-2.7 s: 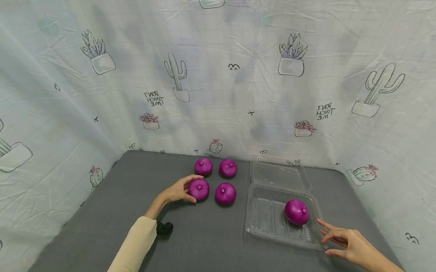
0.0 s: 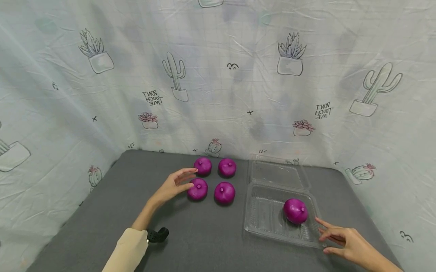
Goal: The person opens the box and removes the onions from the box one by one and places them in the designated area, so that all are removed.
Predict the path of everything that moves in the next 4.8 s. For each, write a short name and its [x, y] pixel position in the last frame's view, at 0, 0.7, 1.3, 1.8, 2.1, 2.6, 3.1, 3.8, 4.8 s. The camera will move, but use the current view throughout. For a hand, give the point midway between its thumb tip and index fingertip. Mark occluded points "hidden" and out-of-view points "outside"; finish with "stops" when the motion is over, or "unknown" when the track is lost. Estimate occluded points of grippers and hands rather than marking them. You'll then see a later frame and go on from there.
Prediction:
purple onion: [295, 211] [295, 211] [295, 211] [295, 211] [295, 211] [295, 211] [295, 211] [298, 217] [302, 198]
left hand: [192, 180] [232, 190] [255, 192] [283, 208] [286, 199] [298, 200] [302, 205] [300, 220] [312, 203]

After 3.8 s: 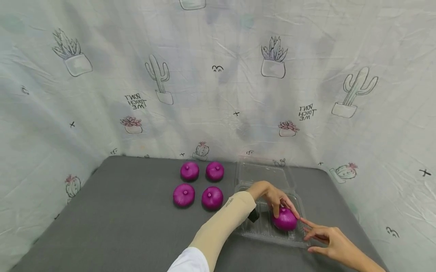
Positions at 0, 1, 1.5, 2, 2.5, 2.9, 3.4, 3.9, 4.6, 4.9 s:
purple onion: [285, 218] [288, 199] [271, 198] [243, 195] [214, 197] [190, 208] [166, 219] [155, 208] [152, 177] [153, 172]
left hand: [287, 220] [298, 203] [277, 204] [254, 199] [222, 199] [197, 214] [167, 228] [156, 215] [154, 177] [156, 170]

